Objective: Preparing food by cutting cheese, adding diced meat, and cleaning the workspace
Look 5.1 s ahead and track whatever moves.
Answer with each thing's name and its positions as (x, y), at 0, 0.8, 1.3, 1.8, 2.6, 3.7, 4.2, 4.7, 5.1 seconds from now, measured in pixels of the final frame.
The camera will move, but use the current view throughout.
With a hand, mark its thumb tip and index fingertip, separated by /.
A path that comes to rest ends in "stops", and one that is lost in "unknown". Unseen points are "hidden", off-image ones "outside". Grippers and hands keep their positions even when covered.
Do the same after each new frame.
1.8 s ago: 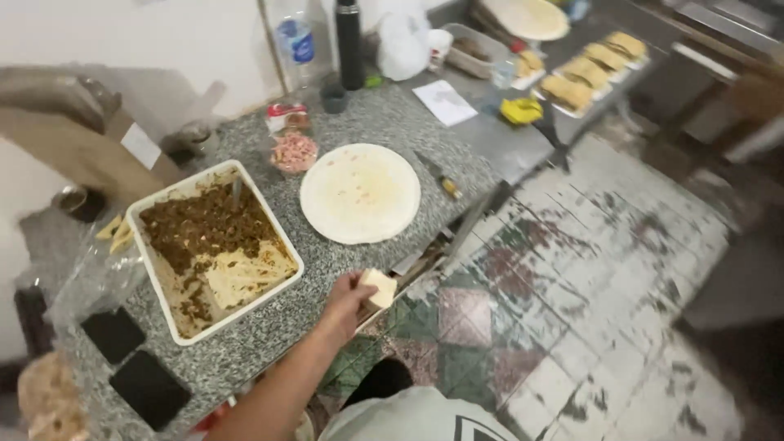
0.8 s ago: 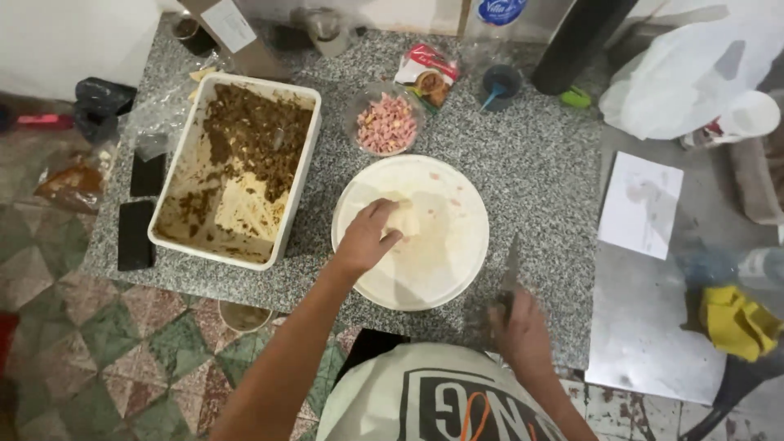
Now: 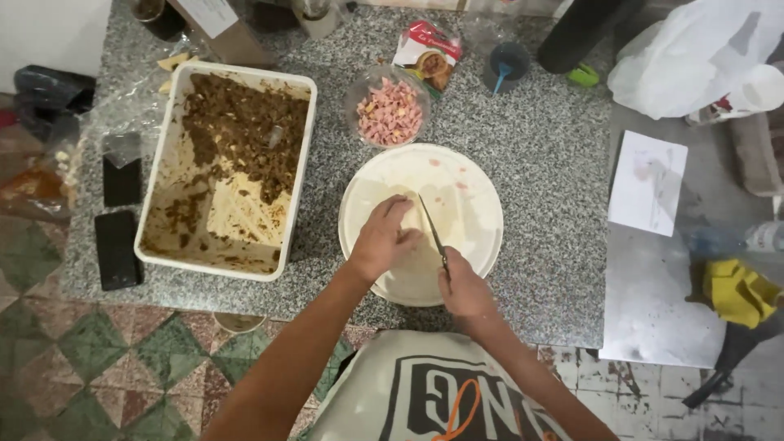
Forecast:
pale cheese block: (414, 217) (417, 214) (415, 216) (411, 216) (411, 217) (406, 218) (405, 219) (406, 223) (378, 193)
kitchen knife with wooden handle: (437, 243) (435, 238) (442, 239) (430, 238) (432, 244) (420, 238) (422, 241) (456, 240) (468, 259)
left hand: (417, 235)/(411, 204) (415, 228)/(410, 200) (415, 231)/(411, 200) (413, 233)/(409, 202) (413, 229)/(406, 201) (411, 230)/(397, 202) (413, 232)/(398, 201) (407, 246)/(404, 205) (389, 205)/(369, 170)
right hand: (439, 271)/(444, 246) (434, 261)/(441, 250) (439, 257)/(445, 268) (428, 265)/(434, 262) (416, 255)/(424, 251) (422, 265)/(432, 243) (420, 228)/(417, 261) (448, 264)/(451, 266) (462, 279)/(470, 282)

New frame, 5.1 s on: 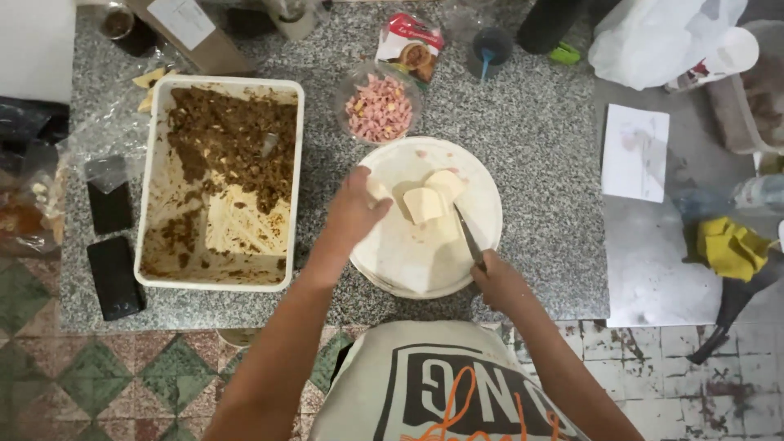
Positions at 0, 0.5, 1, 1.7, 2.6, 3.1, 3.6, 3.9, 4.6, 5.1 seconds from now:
kitchen knife with wooden handle: (473, 246) (472, 247) (473, 248) (469, 248) (462, 234) (471, 231) (458, 238) (457, 240) (455, 240) (448, 240)
stack of cheese slices: (431, 198) (452, 192) (474, 186) (462, 227) (448, 213) (445, 214) (445, 213) (445, 212) (438, 221) (438, 220)
left hand: (391, 202)/(367, 169) (427, 225)/(437, 189) (445, 220)/(464, 159) (447, 248)/(443, 207) (446, 235)/(438, 209) (446, 236)/(439, 209) (448, 238)/(439, 208) (448, 240)/(438, 209) (442, 241)/(430, 214) (441, 241)/(432, 218)
right hand: (471, 267)/(478, 269) (473, 272)/(482, 273) (475, 274)/(482, 267) (474, 275)/(481, 273) (470, 265)/(474, 252) (474, 259)/(480, 259) (466, 267)/(470, 265) (463, 264)/(472, 243) (461, 265)/(467, 266) (456, 262)/(463, 251)

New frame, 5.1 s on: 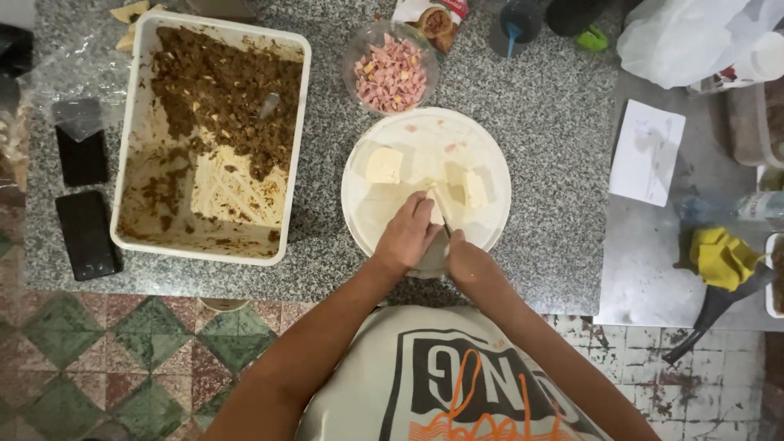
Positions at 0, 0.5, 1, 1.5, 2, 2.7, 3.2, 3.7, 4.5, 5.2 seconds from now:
kitchen knife with wooden handle: (446, 227) (454, 227) (440, 231) (447, 227) (450, 226) (449, 255) (456, 241) (433, 232) (432, 241) (444, 237)
stack of cheese slices: (439, 206) (451, 198) stops
left hand: (438, 227)/(431, 202) (437, 226)/(428, 196) (434, 228)/(427, 206) (437, 213)/(446, 198) (438, 208)/(441, 204) (426, 240)/(438, 229) (419, 238)/(408, 219) (418, 239)/(406, 229) (421, 247)/(401, 238) (413, 248)/(399, 239)
right hand: (452, 251)/(459, 240) (453, 258)/(460, 257) (443, 264)/(447, 256) (461, 259)/(465, 250) (465, 252)/(463, 247) (456, 271)/(457, 274) (465, 266)/(456, 227) (459, 268)/(437, 238) (458, 275)/(439, 244) (467, 269)/(448, 234)

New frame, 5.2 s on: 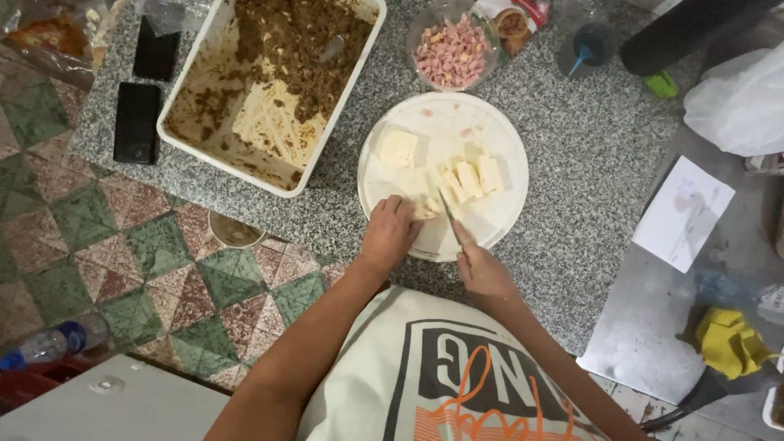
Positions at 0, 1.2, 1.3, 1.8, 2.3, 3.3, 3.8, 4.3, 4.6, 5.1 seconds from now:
kitchen knife with wooden handle: (452, 220) (437, 246) (441, 244) (465, 254) stops
left hand: (420, 226)/(409, 214) (419, 228)/(406, 209) (417, 224)/(410, 205) (442, 214)/(452, 212) (436, 135)/(432, 117) (442, 49)/(444, 42) (462, 111)/(450, 115) (437, 162)/(464, 156) (454, 140)/(457, 140) (452, 94)/(460, 84)
right hand: (464, 257)/(457, 220) (447, 269)/(437, 236) (457, 272)/(442, 240) (489, 292)/(477, 259) (480, 299)/(475, 261) (465, 301)/(470, 265) stops

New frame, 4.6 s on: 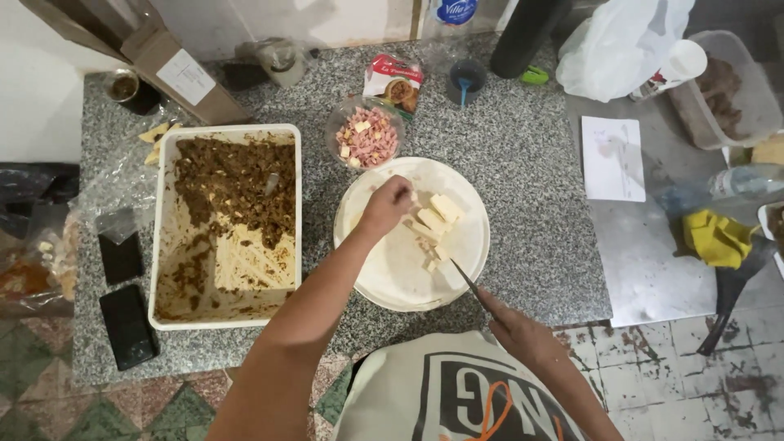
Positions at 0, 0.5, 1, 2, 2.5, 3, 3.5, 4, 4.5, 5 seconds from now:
kitchen knife with wooden handle: (469, 283) (464, 282) (470, 284) (449, 255) (403, 152) (410, 156) (478, 218) (484, 285) (483, 275) (450, 256)
left hand: (408, 196)/(410, 195) (388, 166)/(390, 156) (348, 141)/(366, 129) (410, 242)/(415, 234) (377, 155)/(397, 139) (386, 154)/(398, 150) (392, 198)/(402, 189) (430, 254)/(444, 228) (440, 260)/(416, 236) (437, 260)/(427, 250)
right hand: (493, 323)/(481, 289) (490, 324)/(476, 290) (491, 322)/(480, 287) (476, 282)/(449, 253) (433, 180)/(412, 161) (441, 186)/(420, 166) (488, 251)/(479, 223) (503, 314)/(499, 290) (510, 304)/(495, 275) (475, 288)/(457, 258)

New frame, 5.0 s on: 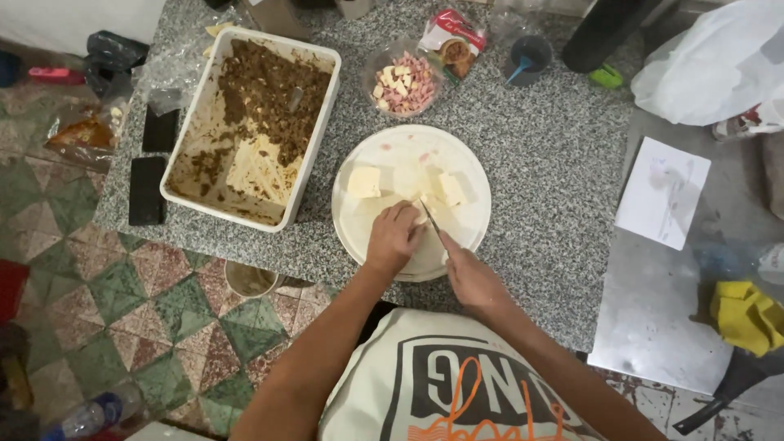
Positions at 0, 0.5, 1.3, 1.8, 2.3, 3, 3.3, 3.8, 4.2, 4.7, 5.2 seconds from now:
kitchen knife with wooden handle: (435, 227) (436, 217) (440, 223) (428, 231) (430, 229) (427, 224) (424, 233) (435, 247) (446, 249) (451, 261) (447, 264)
left hand: (424, 228)/(417, 215) (422, 224)/(419, 212) (425, 229)/(414, 211) (425, 227)/(416, 221) (423, 228)/(409, 216) (424, 227)/(410, 217) (422, 231)/(407, 220) (419, 234)/(407, 224) (403, 222)/(406, 211) (412, 214)/(434, 210) (400, 76)/(416, 54)
right hand: (447, 265)/(441, 231) (454, 251)/(443, 220) (452, 258)/(444, 227) (443, 257)/(431, 236) (447, 262)/(436, 233) (453, 259)/(439, 232) (445, 266)/(431, 239) (452, 265)/(443, 249) (471, 280)/(449, 251) (475, 296)/(458, 264) (458, 306)/(456, 276)

